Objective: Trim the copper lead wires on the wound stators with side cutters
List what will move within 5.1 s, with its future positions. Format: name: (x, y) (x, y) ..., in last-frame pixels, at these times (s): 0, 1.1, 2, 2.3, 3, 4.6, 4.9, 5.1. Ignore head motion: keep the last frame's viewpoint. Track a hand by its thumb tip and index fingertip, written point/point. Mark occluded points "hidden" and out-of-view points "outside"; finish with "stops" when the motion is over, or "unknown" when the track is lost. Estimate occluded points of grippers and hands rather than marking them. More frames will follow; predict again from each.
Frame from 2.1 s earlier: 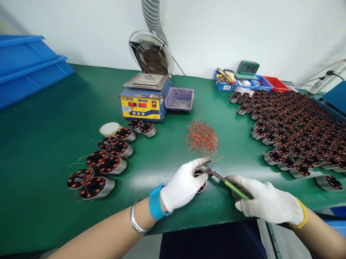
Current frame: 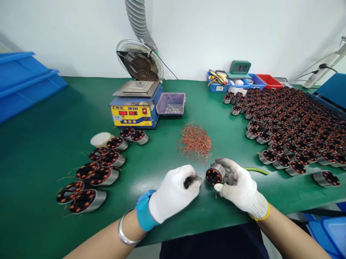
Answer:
copper-wound stator: (215, 176) (208, 184) (208, 192) (209, 196) (209, 185) (206, 196) stops
left hand: (196, 178)/(191, 186) (197, 183)/(192, 184) (186, 173)/(177, 175) (177, 165)/(166, 182) (203, 195)/(203, 180) (208, 186)/(208, 182) (184, 160)/(184, 158) (200, 191)/(199, 160)
right hand: (214, 187)/(215, 163) (218, 197)/(209, 170) (207, 201)/(205, 176) (207, 206)/(206, 180) (211, 189)/(212, 173) (200, 205)/(210, 192) (197, 211)/(208, 189) (216, 218)/(223, 173)

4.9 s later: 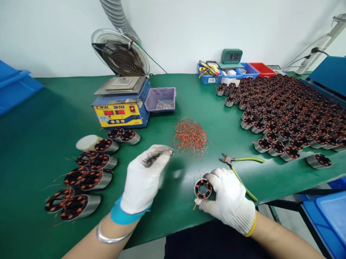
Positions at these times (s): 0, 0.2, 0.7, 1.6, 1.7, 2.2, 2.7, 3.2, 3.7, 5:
green-handled side cutters: (233, 163) (233, 163) (238, 170) (223, 171) (221, 171) (218, 170) (217, 165) (210, 170) (235, 171) (251, 169)
left hand: (178, 155)/(178, 153) (197, 185)/(194, 154) (198, 179)/(201, 157) (202, 178)/(205, 158) (202, 177)/(205, 158) (201, 177)/(204, 158) (201, 177)/(205, 158) (201, 180)/(205, 158) (170, 151)/(162, 131) (145, 139)/(133, 135)
right hand: (196, 204)/(205, 182) (215, 209)/(220, 165) (257, 177)/(249, 166) (245, 175)/(227, 156) (244, 175)/(226, 155) (240, 172)/(223, 157) (236, 168)/(221, 151) (230, 170)/(219, 158) (245, 177)/(245, 160) (220, 114)/(226, 109)

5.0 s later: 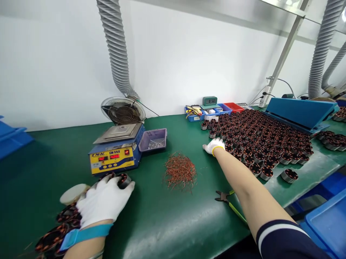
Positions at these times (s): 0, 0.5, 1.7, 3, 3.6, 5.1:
copper-wound stator: (124, 181) (124, 179) (188, 219) stops
left hand: (136, 180)/(122, 179) (139, 178)/(133, 181) (197, 223)/(188, 217) (190, 229)/(191, 190) (189, 234)/(193, 201) (189, 236)/(190, 190)
right hand: (205, 145)/(210, 140) (196, 176)/(198, 158) (203, 221)/(213, 231) (204, 213)/(194, 199) outside/(201, 232) (198, 211)/(199, 215)

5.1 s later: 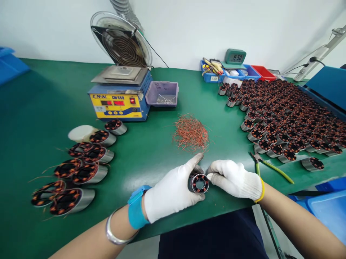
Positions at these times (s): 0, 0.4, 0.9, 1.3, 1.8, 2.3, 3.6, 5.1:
copper-wound stator: (198, 182) (199, 181) (199, 182) (199, 182) (200, 182) (200, 182) (200, 189) (204, 191)
left hand: (200, 195)/(203, 155) (201, 193)/(204, 156) (200, 195)/(204, 155) (201, 194)/(205, 155) (200, 194)/(203, 152) (202, 195)/(203, 152) (206, 194)/(211, 184) (205, 191)/(211, 192)
right hand: (210, 176)/(210, 179) (215, 182)/(217, 185) (209, 176)/(212, 176) (208, 185)/(209, 186) (216, 185)/(203, 164) (224, 190)/(223, 174) (212, 195)/(212, 190) (218, 188)/(227, 198)

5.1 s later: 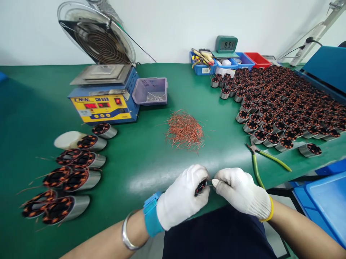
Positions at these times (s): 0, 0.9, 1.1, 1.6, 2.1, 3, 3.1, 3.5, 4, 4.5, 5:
green-handled side cutters: (257, 153) (257, 153) (257, 153) (257, 153) (257, 153) (257, 153) (257, 153) (257, 153) (256, 153) (252, 154) (229, 159)
copper-wound stator: (201, 186) (200, 186) (198, 183) (206, 186) (205, 198) (205, 214) (199, 197) (200, 183) (188, 180) stops
left hand: (201, 186)/(207, 187) (204, 184)/(207, 187) (200, 198)/(206, 170) (202, 199)/(207, 174) (202, 195)/(201, 192) (198, 217)/(199, 208) (201, 215)/(206, 202) (206, 198)/(203, 180) (195, 184)/(195, 167) (197, 167)/(195, 153) (198, 168)/(193, 150)
right hand: (215, 183)/(224, 191) (207, 187)/(212, 192) (209, 187)/(211, 194) (216, 200)/(221, 207) (218, 204)/(227, 214) (214, 203)/(223, 212) (211, 204)/(222, 212) (213, 187)/(210, 168) (260, 168)/(255, 159) (265, 175)/(260, 154) (238, 165)/(226, 150)

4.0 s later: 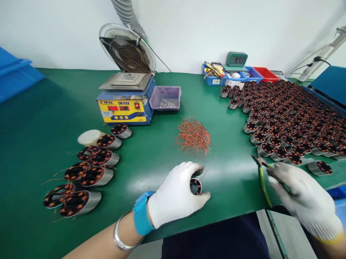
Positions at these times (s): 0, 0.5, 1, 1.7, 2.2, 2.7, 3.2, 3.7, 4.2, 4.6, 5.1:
green-handled side cutters: (263, 166) (258, 166) (236, 170) (223, 172) (222, 171) (231, 169) (235, 166) stops
copper-wound stator: (195, 186) (194, 189) (196, 189) (196, 188) (196, 187) (196, 184) (211, 186) (212, 185) (212, 191) (211, 186) (213, 184)
left hand: (202, 191)/(203, 175) (205, 174)/(203, 160) (207, 175)/(201, 157) (204, 175)/(202, 157) (203, 176)/(196, 153) (201, 189)/(196, 184) (211, 195)/(209, 183) (207, 185)/(201, 184) (204, 189)/(192, 196) (202, 191)/(187, 197) (208, 191)/(196, 198)
right hand: (268, 182)/(263, 172) (272, 190)/(267, 168) (245, 177)/(234, 160) (234, 180)/(220, 164) (229, 177)/(218, 166) (231, 177)/(229, 160) (215, 194)/(208, 179) (215, 197)/(212, 172) (215, 202)/(212, 176) (214, 195)/(213, 174) (214, 188)/(214, 171)

